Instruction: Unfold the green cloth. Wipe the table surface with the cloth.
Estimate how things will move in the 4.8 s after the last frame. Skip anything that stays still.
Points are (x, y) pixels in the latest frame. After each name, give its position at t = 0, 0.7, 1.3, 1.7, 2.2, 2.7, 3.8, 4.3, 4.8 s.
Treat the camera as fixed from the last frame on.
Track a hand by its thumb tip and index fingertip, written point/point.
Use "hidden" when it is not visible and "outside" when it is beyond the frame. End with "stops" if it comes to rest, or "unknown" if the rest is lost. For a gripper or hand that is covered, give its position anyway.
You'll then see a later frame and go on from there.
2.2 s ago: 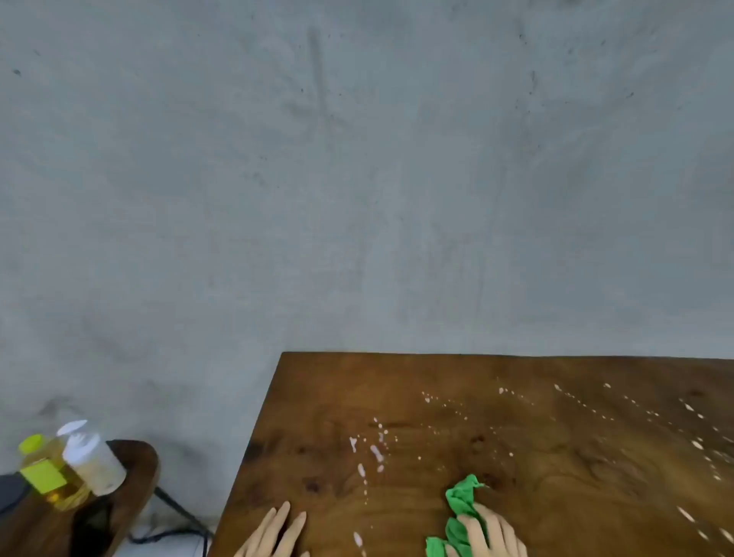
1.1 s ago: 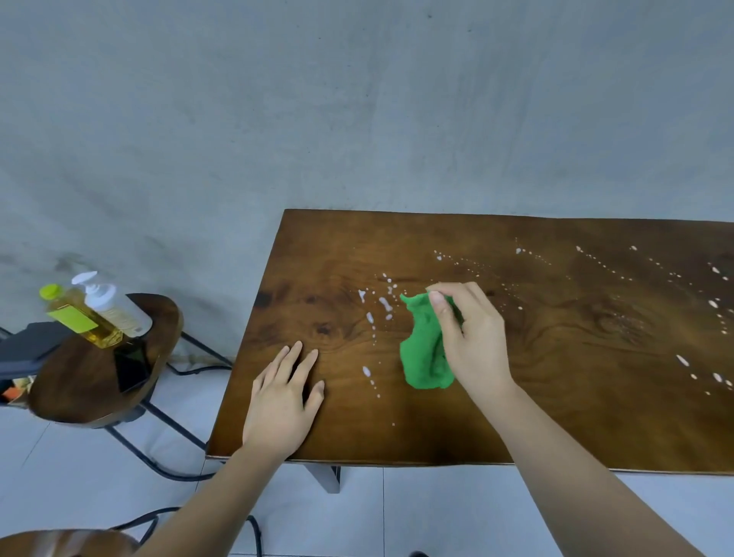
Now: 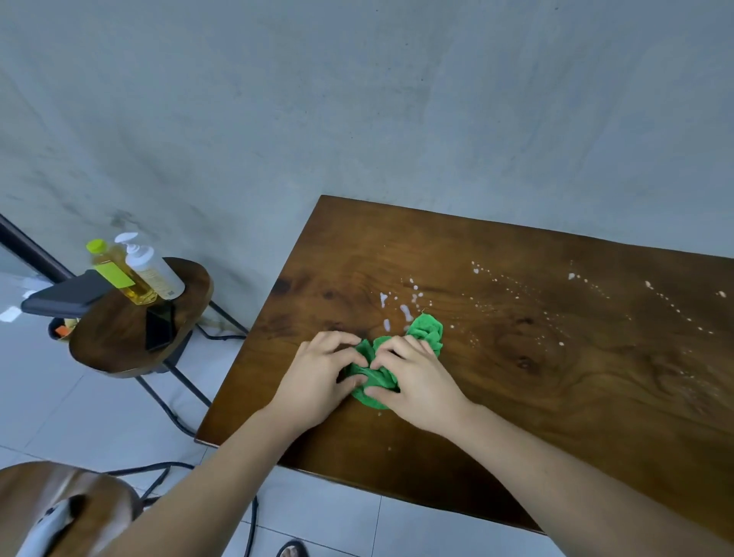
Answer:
green cloth: (393, 361) (414, 331) (386, 319) (347, 297) (393, 363) (398, 367) (507, 266) (377, 286) (540, 353)
left hand: (364, 379)/(367, 366) (373, 317)/(371, 313) (345, 236)/(353, 251) (249, 164)/(266, 182) (334, 225)/(338, 239) (317, 306)/(313, 283) (323, 297)/(318, 272) (316, 298)/(315, 277) (352, 315)/(349, 290)
right hand: (364, 388)/(373, 369) (397, 261)/(401, 270) (414, 324)/(439, 295) (480, 272)/(500, 287) (458, 251)/(472, 258) (382, 335)/(405, 304) (471, 243)/(501, 234) (341, 285)/(356, 258) (524, 327)/(552, 308)

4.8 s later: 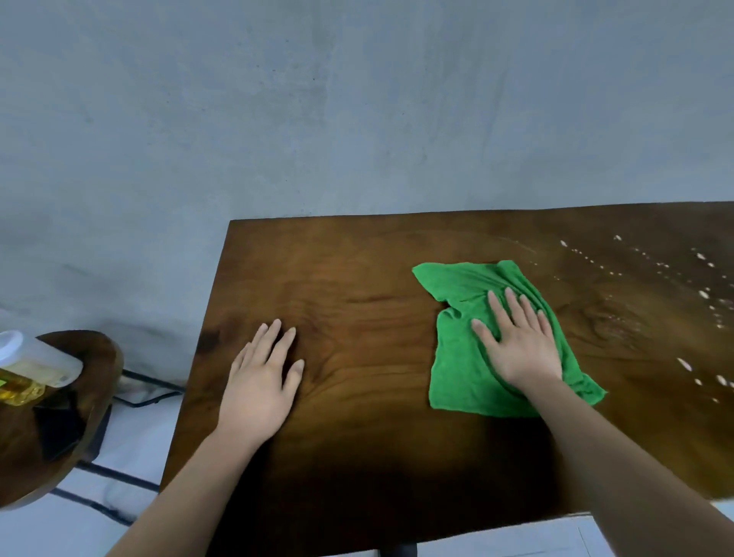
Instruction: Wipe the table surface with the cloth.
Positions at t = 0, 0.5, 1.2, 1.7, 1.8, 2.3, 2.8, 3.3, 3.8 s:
green cloth: (500, 341) (399, 430) (640, 403) (618, 341) (556, 342) (563, 278) (484, 259) (523, 289) (684, 311)
left hand: (301, 355)/(291, 325) (318, 363)/(315, 335) (439, 347)/(424, 319) (471, 343)/(444, 312) stops
right hand: (477, 317)/(495, 289) (339, 429)/(360, 374) (621, 369)/(628, 334) (566, 316)/(574, 292) (508, 326)/(510, 294) (552, 249)/(552, 230) (445, 242)/(459, 223) (514, 287)/(500, 259) (649, 293)/(663, 278)

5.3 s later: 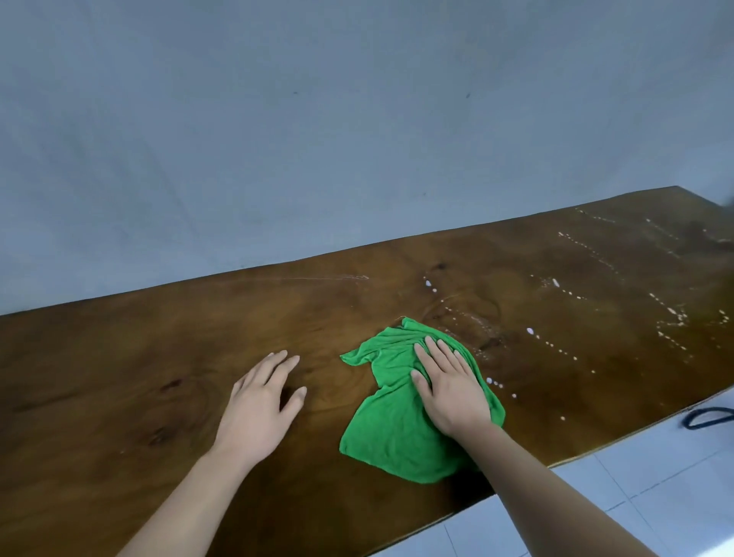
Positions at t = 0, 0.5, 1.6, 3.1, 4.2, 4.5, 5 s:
green cloth: (420, 402) (497, 349) (555, 362) (387, 328) (314, 300) (265, 324) (430, 268)
left hand: (304, 382)/(295, 350) (353, 375)/(338, 352) stops
right hand: (415, 367)/(421, 339) (488, 319)/(496, 299) (536, 330)/(551, 311) (348, 325)/(349, 299) (268, 303)/(275, 282) (252, 336)/(237, 315) (419, 251)/(424, 237)

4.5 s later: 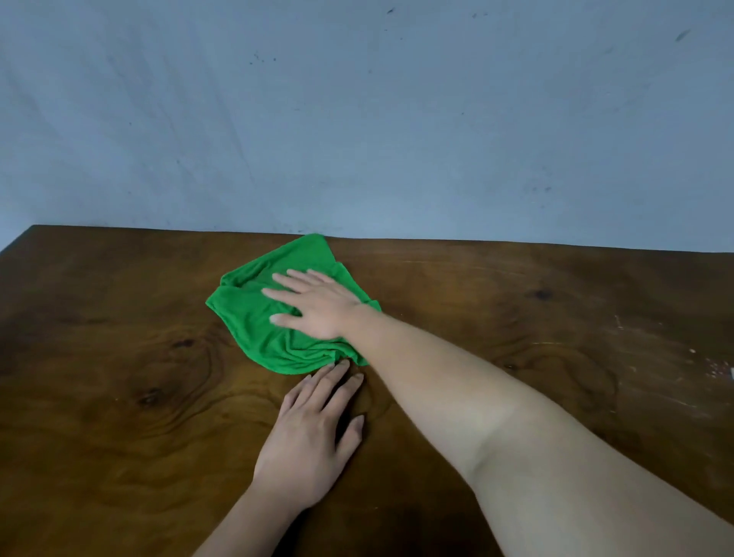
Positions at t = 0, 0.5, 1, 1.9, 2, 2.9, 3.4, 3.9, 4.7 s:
green cloth: (294, 307) (524, 292) (467, 296) (420, 282) (445, 284) (639, 360) (644, 543) (712, 542) outside
left hand: (362, 412)/(361, 371) (362, 412)/(360, 370) (355, 412)/(354, 368) (348, 374)/(347, 342) (371, 378)/(368, 342) (515, 426)/(485, 371) (539, 492)/(510, 422) (611, 493)/(565, 441) outside/(707, 451)
right hand: (272, 318)/(268, 287) (515, 267)/(529, 248) (417, 272)/(439, 250) (408, 264)/(407, 240) (434, 265)/(433, 242) (616, 341)/(630, 312) (599, 522)/(608, 453) (709, 515)/(683, 444) outside

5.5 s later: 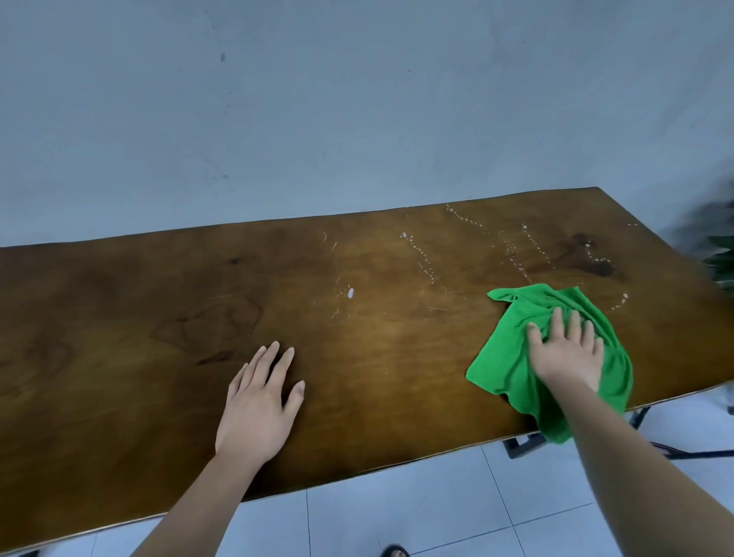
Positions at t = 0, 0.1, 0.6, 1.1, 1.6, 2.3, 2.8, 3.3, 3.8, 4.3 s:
green cloth: (553, 354) (532, 349) (369, 377) (494, 312) (362, 304) (433, 270) (374, 258) (315, 280) (453, 263) (361, 369)
right hand: (532, 321)/(558, 311) (491, 315)/(518, 303) (323, 380)/(322, 341) (478, 281)/(492, 264) (312, 295)/(330, 271) (418, 249)/(427, 232) (328, 249)/(345, 230) (296, 263)/(296, 242) (443, 247)/(458, 233) (318, 369)/(322, 329)

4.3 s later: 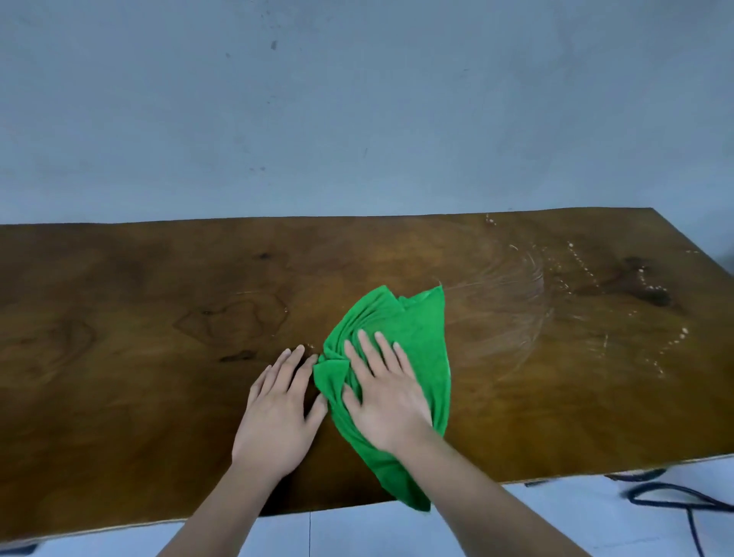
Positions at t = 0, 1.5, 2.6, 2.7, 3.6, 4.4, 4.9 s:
green cloth: (390, 385) (474, 396) (703, 352) (648, 353) outside (604, 344) outside
left hand: (325, 388)/(315, 354) (393, 366)/(373, 333) (537, 382)/(503, 348) (538, 381)/(504, 349) (539, 380)/(502, 348) (540, 377)/(505, 342) (540, 376)/(507, 343)
right hand: (345, 380)/(351, 337) (477, 361)/(469, 335) (660, 322)/(666, 305) (609, 324)/(611, 302) outside (588, 322)/(568, 293) outside

